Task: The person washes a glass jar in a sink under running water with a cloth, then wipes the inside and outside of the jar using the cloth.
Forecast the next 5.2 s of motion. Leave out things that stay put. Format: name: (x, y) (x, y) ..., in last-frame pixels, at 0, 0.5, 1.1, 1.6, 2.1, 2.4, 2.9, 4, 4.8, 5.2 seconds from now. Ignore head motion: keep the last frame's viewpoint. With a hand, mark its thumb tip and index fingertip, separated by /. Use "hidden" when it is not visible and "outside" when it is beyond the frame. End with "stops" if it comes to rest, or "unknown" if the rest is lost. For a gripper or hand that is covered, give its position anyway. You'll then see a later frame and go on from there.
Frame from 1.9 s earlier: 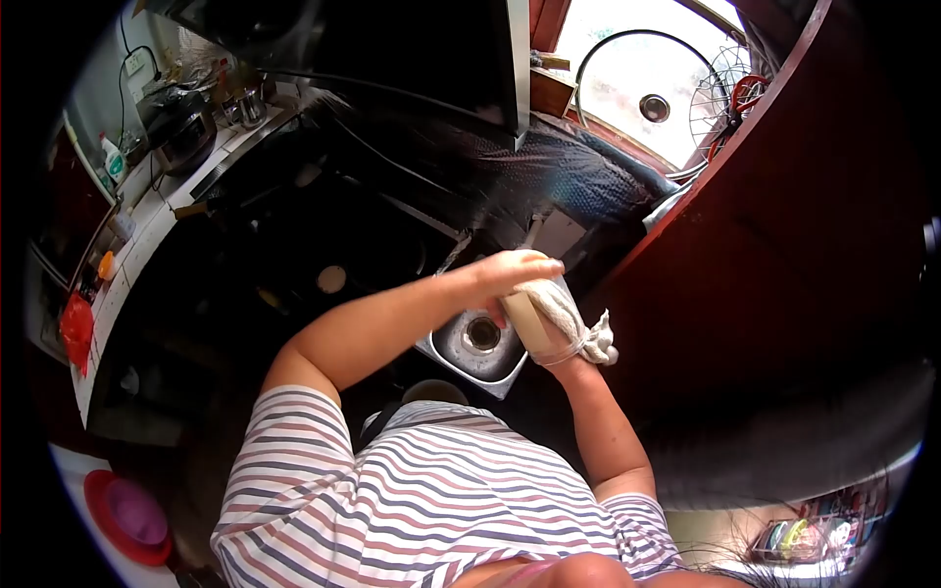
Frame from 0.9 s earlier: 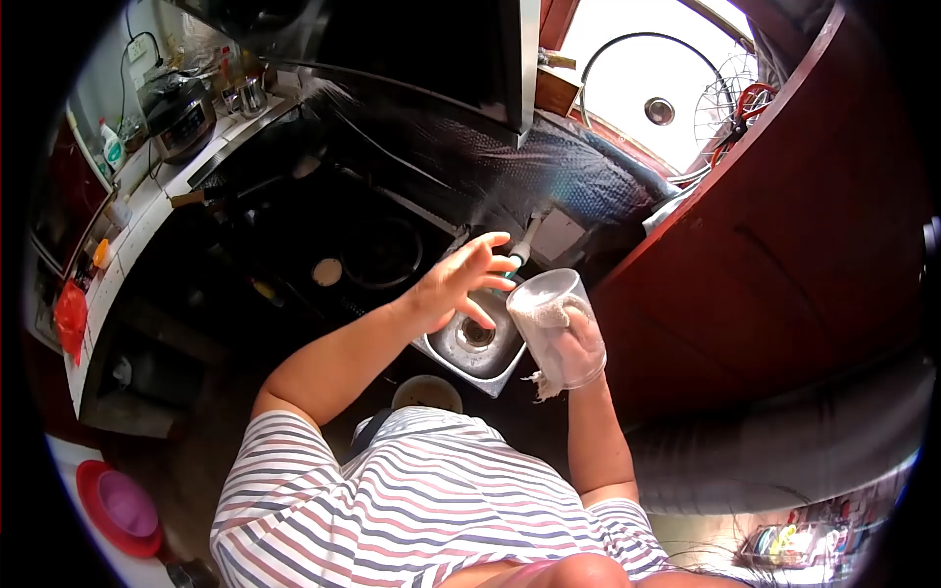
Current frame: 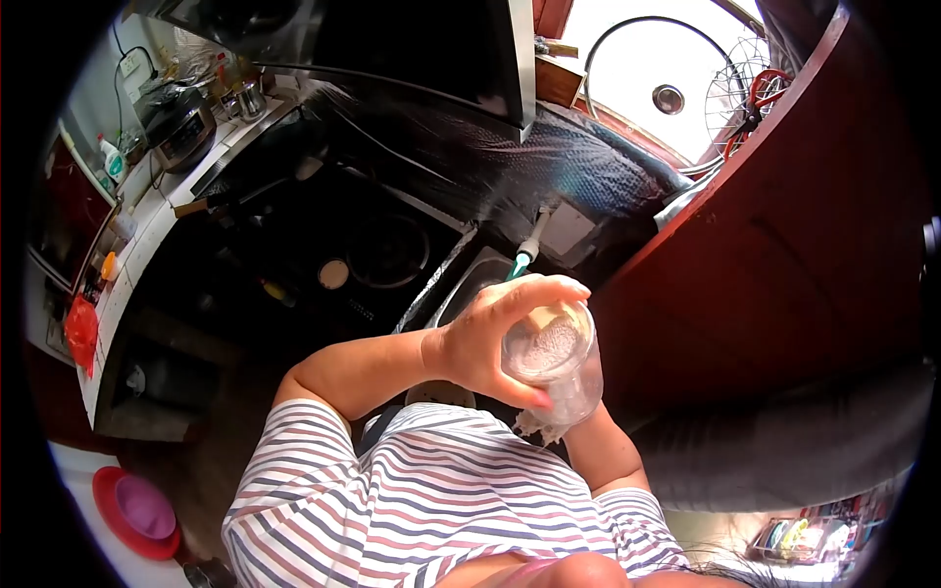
clear jar with beige label: (554, 362) (537, 329) (526, 321) (524, 312) (523, 303) (517, 307) (469, 261) (485, 300) (529, 329) (540, 343)
off-white cloth: (548, 373) (528, 338) (526, 337) (523, 330) (544, 306) (535, 327) (554, 374) (598, 330) (562, 320) (566, 323)
left hand: (544, 399)/(578, 280) (528, 353)/(543, 256) (522, 349)/(542, 247) (516, 337)/(538, 240) (519, 315)/(515, 228) (509, 284)/(506, 242) (434, 221)/(452, 203) (460, 244)/(516, 258) (519, 313)/(534, 273) (536, 314)/(549, 285)
right hand: (569, 335)/(540, 293) (558, 320)/(517, 269) (522, 293)/(514, 268) (545, 294)/(517, 254) (483, 293)/(477, 282) (491, 328)/(480, 312) (575, 341)/(565, 343) (628, 384)/(653, 330) (587, 295)/(567, 282) (570, 297)/(545, 281)

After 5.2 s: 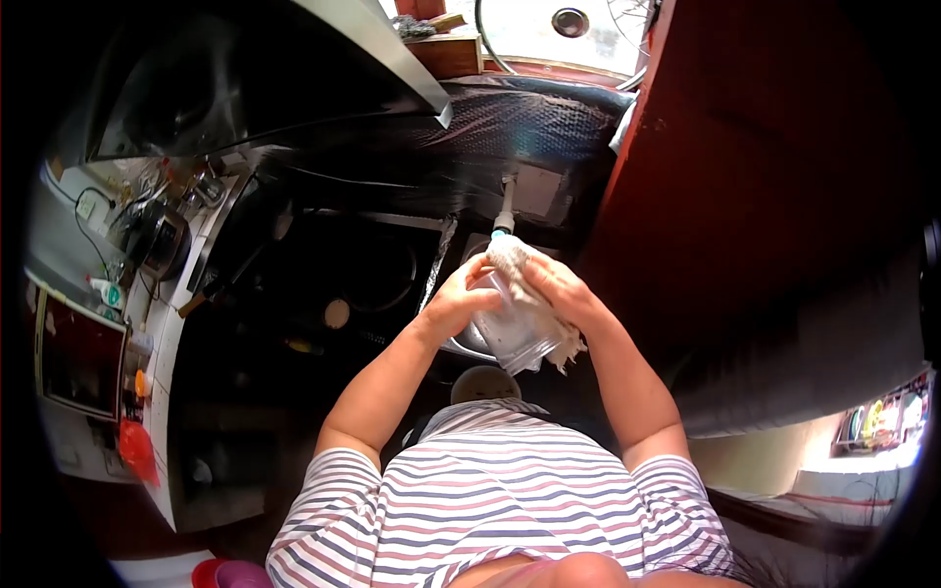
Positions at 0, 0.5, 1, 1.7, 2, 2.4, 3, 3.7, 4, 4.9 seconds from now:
clear jar with beige label: (516, 319) (503, 273) (522, 314) (501, 280) (498, 261) (505, 279) (503, 287) (510, 302) (508, 294) (511, 251)
off-white cloth: (534, 291) (526, 319) (557, 297) (533, 259) (534, 308) (526, 326) (542, 274) (556, 308) (533, 265) (519, 298)
left hand: (498, 293)/(509, 257) (490, 266)/(467, 226) (503, 335)/(509, 248) (509, 269)/(494, 239) (475, 244)/(506, 243) (488, 263)/(475, 250) (482, 275)/(494, 273) (475, 298)/(502, 283) (482, 284)/(501, 277) (515, 272)/(479, 242)
right hand: (526, 264)/(500, 255) (548, 276)/(527, 263) (556, 296)/(533, 271) (518, 291)/(519, 266) (544, 278)/(532, 260) (558, 278)/(528, 267) (546, 287)/(537, 264) (567, 256)/(558, 245) (528, 283)/(530, 262) (550, 266)/(538, 253)

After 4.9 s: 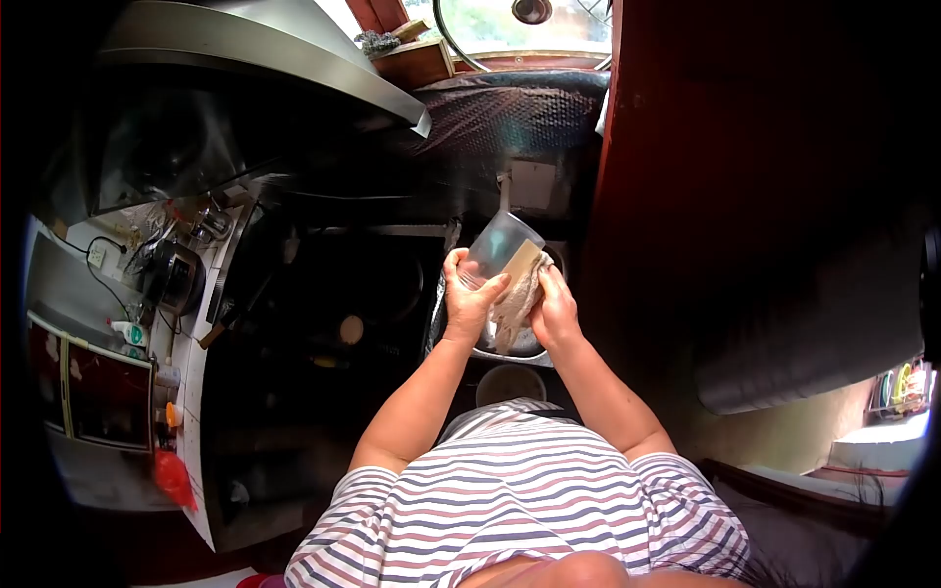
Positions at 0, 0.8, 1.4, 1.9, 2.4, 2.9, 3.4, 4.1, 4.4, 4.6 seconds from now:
clear jar with beige label: (501, 256) (494, 288) (503, 298) (475, 280) (482, 294) (484, 298) (520, 324) (487, 316) stops
off-white cloth: (518, 301) (554, 294) (544, 293) (503, 274) (523, 323) (513, 305) (538, 347) (552, 311) (510, 327) (510, 334)
left hand: (507, 277)/(470, 250) (488, 327)/(465, 259) (502, 320)/(484, 266) (478, 279)/(474, 259) (458, 288)/(484, 268) (495, 298)/(483, 272) (521, 367)/(512, 288) (498, 341)/(483, 283) (491, 336)/(498, 289) (488, 334)/(495, 284)
right hand: (545, 265)/(532, 253) (551, 244)/(547, 238) (535, 251)/(523, 255) (502, 291)/(504, 265) (515, 260)/(495, 250) (515, 272)/(517, 249) (524, 291)/(498, 294) (570, 261)/(546, 265) (513, 331)/(499, 304) (513, 348)/(499, 327)

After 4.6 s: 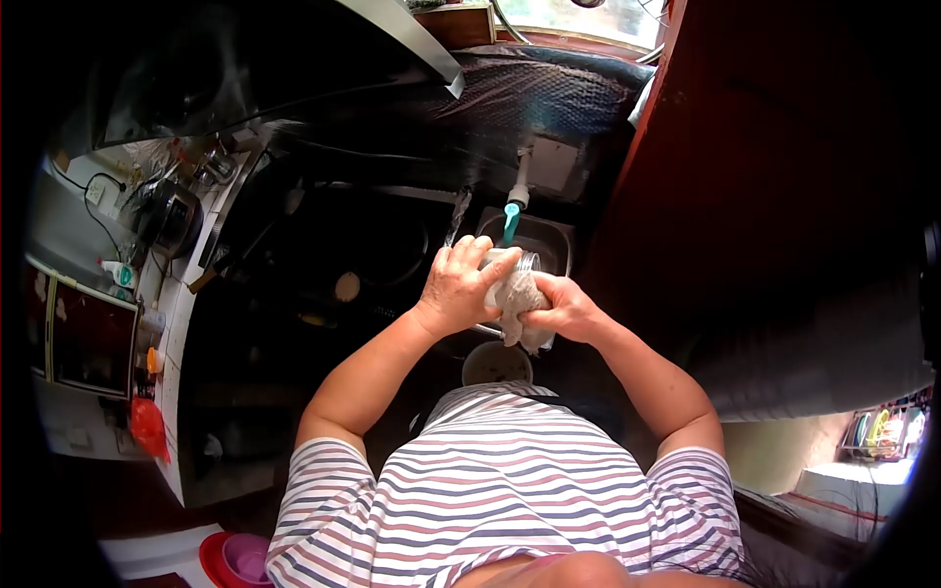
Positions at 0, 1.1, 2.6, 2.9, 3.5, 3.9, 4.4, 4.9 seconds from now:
clear jar with beige label: (503, 281) (462, 309) (460, 309) (453, 300) (477, 298) (453, 285) (474, 292) (440, 256)
off-white cloth: (522, 304) (564, 239) (549, 247) (557, 238) (508, 315) (561, 246) (520, 285) (552, 302)
left hand: (498, 302)/(515, 251) (443, 337)/(484, 276) (455, 361)/(455, 270) (458, 345)/(446, 264) (484, 331)/(484, 266) (455, 322)/(440, 251) (476, 324)/(476, 257) (443, 289)/(422, 226)
right hand: (523, 319)/(511, 296) (574, 228)/(563, 210) (559, 242)/(548, 221) (595, 209)/(585, 193) (506, 295)/(502, 267) (569, 238)/(564, 227) (508, 272)/(501, 260) (541, 281)/(535, 267)

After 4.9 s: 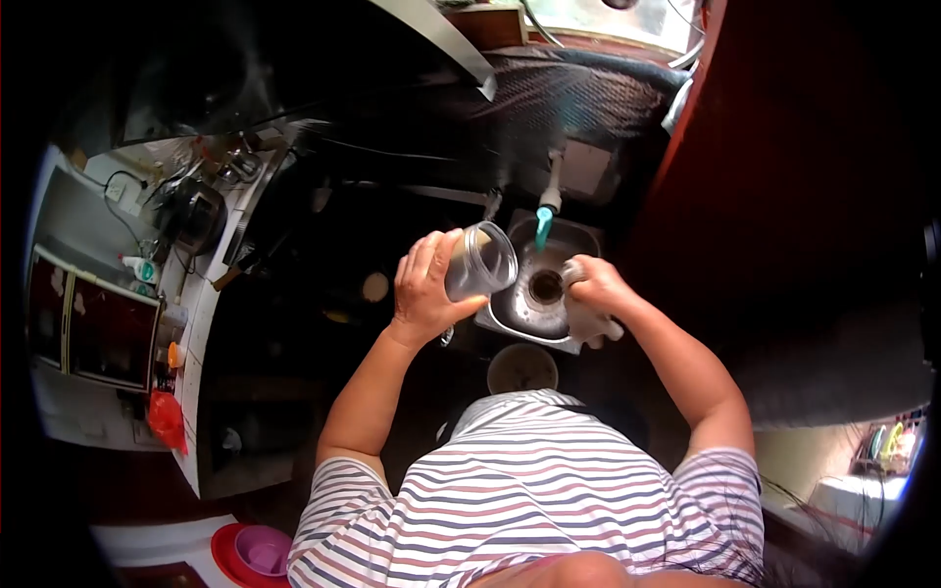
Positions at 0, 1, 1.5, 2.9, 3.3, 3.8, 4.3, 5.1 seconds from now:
clear jar with beige label: (476, 263) (521, 297) (529, 291) (533, 292) (525, 281) (503, 310) (514, 293) (538, 307)
off-white cloth: (585, 310) (570, 304) (579, 307) (596, 321) (617, 278) (583, 299) (591, 338) (561, 314)
left hand: (478, 296)/(459, 233) (520, 332)/(523, 263) (529, 328)/(529, 256) (532, 325)/(528, 254) (520, 323)/(504, 242) (522, 350)/(484, 257) (522, 343)/(489, 255) (538, 328)/(557, 297)
right hand: (575, 288)/(569, 273) (551, 270)/(548, 267) (564, 270)/(554, 268) (575, 287)/(573, 286) (617, 240)/(609, 239) (598, 269)/(597, 268) (606, 289)/(586, 293) (539, 331)/(521, 300)

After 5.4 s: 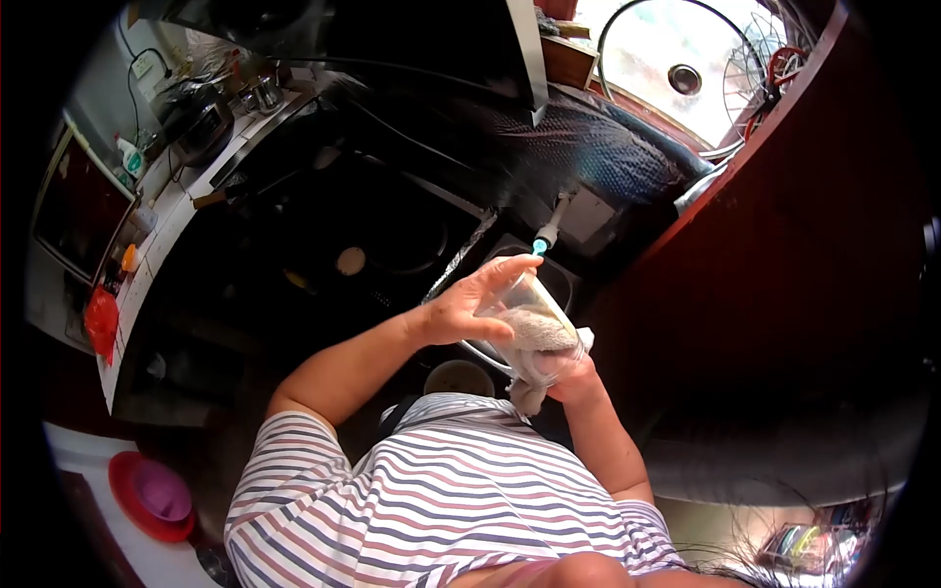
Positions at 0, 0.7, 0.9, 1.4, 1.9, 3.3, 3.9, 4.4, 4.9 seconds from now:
clear jar with beige label: (532, 326) (532, 337) (525, 322) (537, 316) (535, 289) (529, 299) (538, 300) (538, 302) (541, 310)
off-white cloth: (535, 334) (538, 329) (554, 329) (528, 331) (550, 307) (544, 296) (558, 303) (556, 305) (559, 323)
left hand: (513, 343)/(535, 261) (516, 332)/(534, 264) (526, 291)/(530, 265) (512, 350)/(543, 255) (540, 272)/(516, 245) (513, 302)/(526, 235) (520, 253)/(535, 273) (515, 248)/(529, 273) (534, 262)/(543, 251)
right hand: (545, 360)/(521, 311) (507, 346)/(492, 303) (500, 328)/(486, 307) (554, 321)/(516, 272) (501, 292)/(496, 270) (506, 309)/(493, 287) (516, 280)/(508, 276) (510, 293)/(497, 275) (511, 310)/(495, 288)

